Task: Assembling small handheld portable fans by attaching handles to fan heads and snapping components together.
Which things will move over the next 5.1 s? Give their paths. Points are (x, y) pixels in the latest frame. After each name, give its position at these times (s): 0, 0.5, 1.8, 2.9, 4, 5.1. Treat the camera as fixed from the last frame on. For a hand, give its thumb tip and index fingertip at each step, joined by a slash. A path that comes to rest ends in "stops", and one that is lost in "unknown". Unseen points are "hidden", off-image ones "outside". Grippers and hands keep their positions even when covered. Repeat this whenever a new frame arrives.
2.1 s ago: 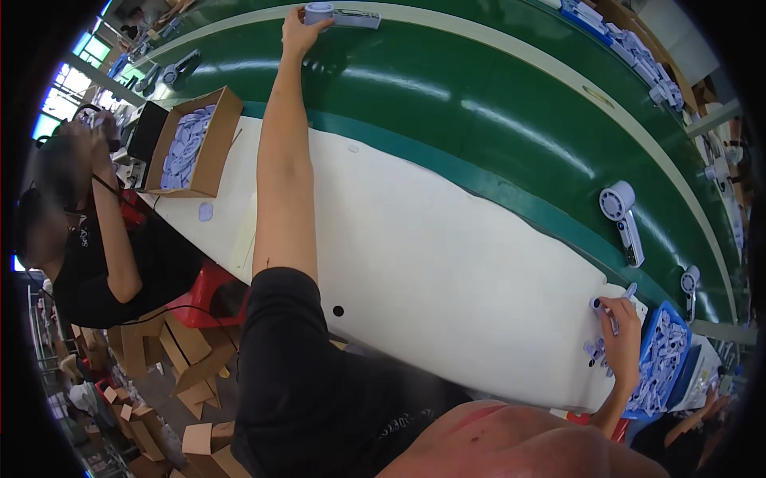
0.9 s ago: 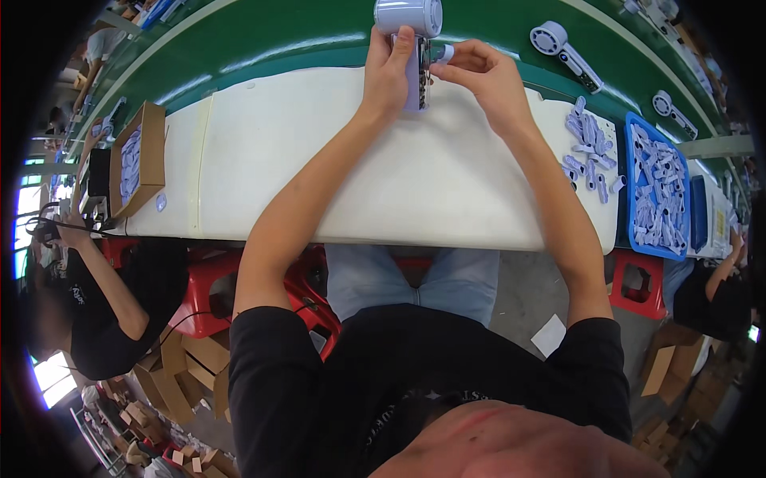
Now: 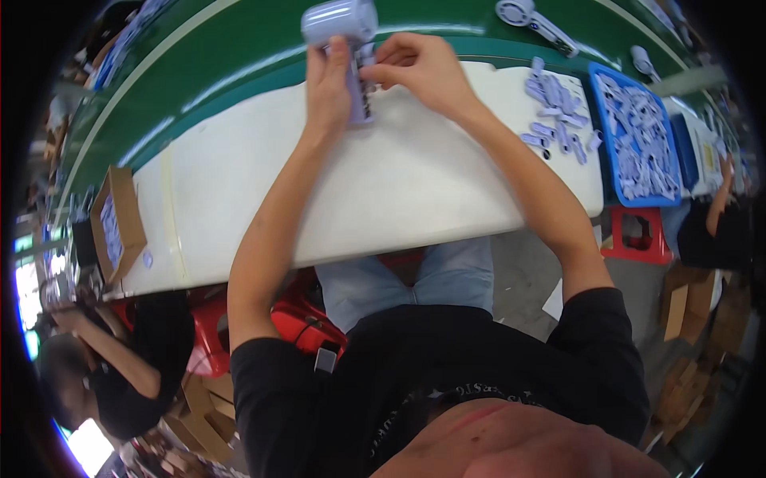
lavender handheld fan: (348, 55) (356, 62) (368, 75) (381, 84) (385, 89) (379, 84)
lavender fan handle cover: (367, 62) (374, 66) (389, 68) (395, 83) stops
left hand: (332, 38)/(343, 29) (343, 38)/(350, 36) (380, 79)/(363, 44) (394, 100)/(380, 73) (388, 106)/(376, 74) (382, 98)/(377, 69)
right hand: (367, 71)/(376, 64) (370, 80)/(380, 76) (403, 82)/(384, 53) (402, 101)/(391, 70) stops

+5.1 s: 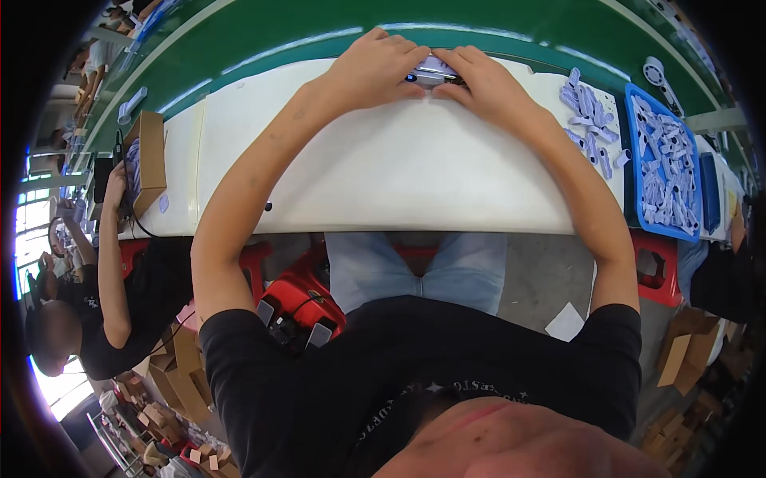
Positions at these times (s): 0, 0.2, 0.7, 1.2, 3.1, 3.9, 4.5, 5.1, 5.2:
lavender handheld fan: (421, 69) (421, 71) (407, 49) (398, 63) outside outside outside outside outside
lavender fan handle cover: (434, 67) (435, 68) (425, 51) (421, 67) outside outside outside outside outside
left hand: (422, 82)/(421, 55) (420, 81)/(429, 51) (418, 62)/(419, 13) (427, 78)/(425, 17) (390, 34)/(393, 29) (391, 34)/(396, 32) (390, 38)/(394, 36) (362, 33)/(364, 32) (339, 25)/(340, 25)
right hand: (439, 88)/(435, 55) (440, 84)/(436, 52) (449, 78)/(451, 48) (464, 79)/(472, 61) outside outside outside (414, 39)/(415, 17) (394, 76)/(394, 63)

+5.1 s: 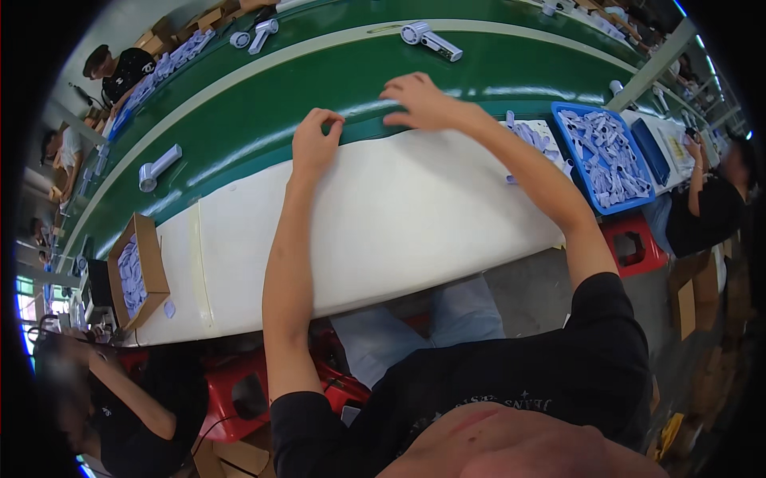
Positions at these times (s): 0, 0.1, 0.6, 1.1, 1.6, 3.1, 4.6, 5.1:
lavender handheld fan: (158, 167) (158, 167) (170, 153) (206, 114) (399, 109) (349, 117) (355, 116) (380, 116)
left hand: (342, 120)/(344, 119) (321, 114)/(322, 114) (170, 153)/(164, 137) (209, 125)/(214, 101) (390, 124)/(403, 103) (323, 95)/(369, 97) (323, 108)/(370, 104) (349, 107)/(393, 99)
right hand: (387, 120)/(384, 98) (380, 157)/(377, 145) (419, 139)/(422, 138) (420, 137)/(417, 130) (396, 130)/(387, 123) (415, 133)/(415, 118) (409, 131)/(408, 116) (407, 125)/(409, 109)

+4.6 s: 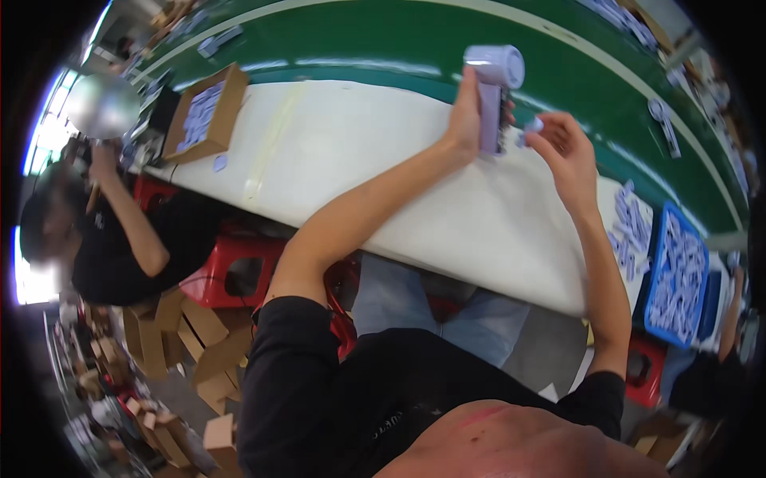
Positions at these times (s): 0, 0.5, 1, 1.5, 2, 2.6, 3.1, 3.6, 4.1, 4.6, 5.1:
lavender handheld fan: (493, 93) (512, 108) (531, 105) (531, 104) (533, 107) (527, 107) (523, 111) (525, 107) (529, 102) (530, 133) (505, 132)
lavender fan handle cover: (530, 131) (531, 124) (544, 128) (545, 125) (547, 128) (539, 135) (532, 145) (531, 142) (540, 132) (539, 137) (515, 133)
left hand: (460, 68)/(504, 90) (487, 81)/(529, 98) (539, 121)/(527, 102) (539, 122)/(527, 105) (541, 127)/(524, 105) (543, 126)/(527, 107) (545, 136)/(516, 106) (541, 130)/(520, 100) (536, 107)/(521, 81) (519, 151)/(524, 121) (507, 147)/(504, 119)
right hand: (530, 136)/(535, 122) (530, 129)/(538, 116) (541, 130)/(545, 117) (539, 133)/(544, 118) (538, 134)/(545, 121) (534, 138)/(537, 128) (531, 143)/(534, 138) (525, 145)/(531, 141) (528, 141)/(530, 113) (535, 158)/(535, 124) (522, 154)/(523, 126)

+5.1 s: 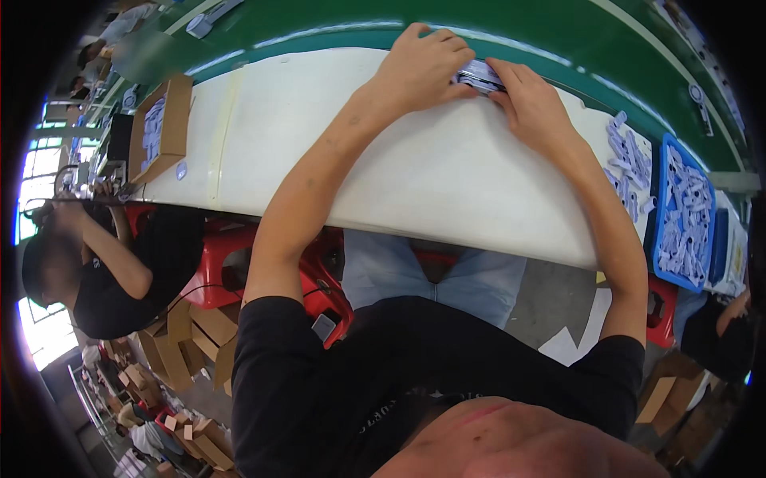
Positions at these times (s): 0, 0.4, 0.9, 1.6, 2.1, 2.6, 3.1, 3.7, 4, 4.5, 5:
lavender handheld fan: (470, 73) (501, 70) (500, 54) (497, 65) (503, 47) (513, 24) (562, 34) (649, 88) stops
lavender handheld fan: (212, 16) (212, 16) (212, 16) (212, 16) (212, 16) (212, 16) (212, 16) outside outside outside (424, 38)
lavender fan handle cover: (482, 73) (416, 110) (429, 109) (461, 115) (491, 36) (620, 66) (654, 85) (630, 71) stops
lavender fan handle cover: hidden hidden hidden hidden hidden hidden hidden hidden (637, 128) (535, 85) (511, 112)
left hand: (473, 89)/(465, 59) (488, 94)/(479, 69) (481, 82)/(476, 64) (476, 98)/(471, 73) (462, 29)/(456, 2) (430, 33)/(431, 22) (454, 43)/(456, 31) outside outside outside outside
right hand: (493, 95)/(489, 64) (499, 93)/(496, 62) (500, 84)/(498, 55) (505, 94)/(502, 60) (523, 70)/(533, 43) (560, 60)/(574, 48) (567, 72)/(577, 54) (630, 136)/(639, 125) (629, 137)/(637, 128) (534, 88)/(534, 74) (522, 117)/(513, 104)

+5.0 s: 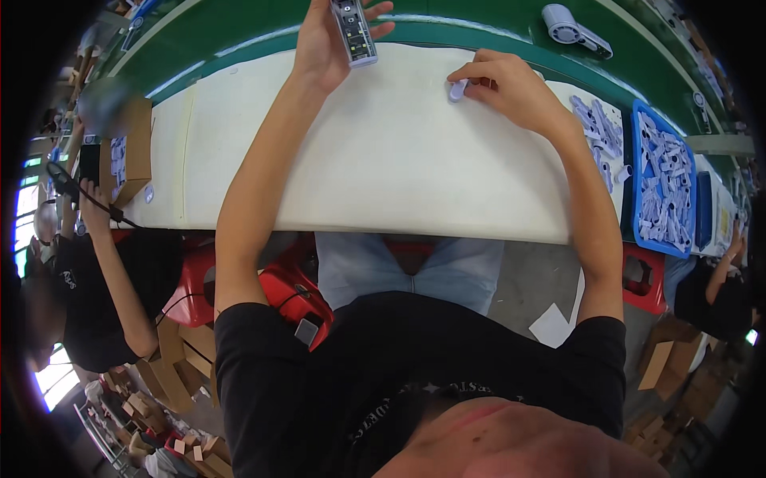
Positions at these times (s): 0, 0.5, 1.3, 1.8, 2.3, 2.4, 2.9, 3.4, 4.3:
lavender handheld fan: (351, 24) (409, 34) (442, 50) (446, 35) (378, 32) (379, 27) (383, 47) (396, 49) (397, 46)
lavender fan handle cover: (460, 87) (461, 44) (456, 48) (450, 65) (410, 58) (426, 33) (422, 55) stops
left hand: outside (396, 9)/(401, 0) (435, 30)/(422, 7) (462, 55)/(411, 22) (399, 41)/(398, 17) (408, 34)/outside (424, 68)/(435, 35) (421, 67)/(426, 41) (422, 63)/(430, 39)
right hand: (472, 91)/(461, 79) (456, 54)/(454, 33) (454, 52)/(461, 37) (447, 71)/(454, 66) (411, 70)/(406, 39) (427, 63)/(429, 31) (429, 70)/(432, 56) (434, 75)/(435, 52) (434, 73)/(437, 52)

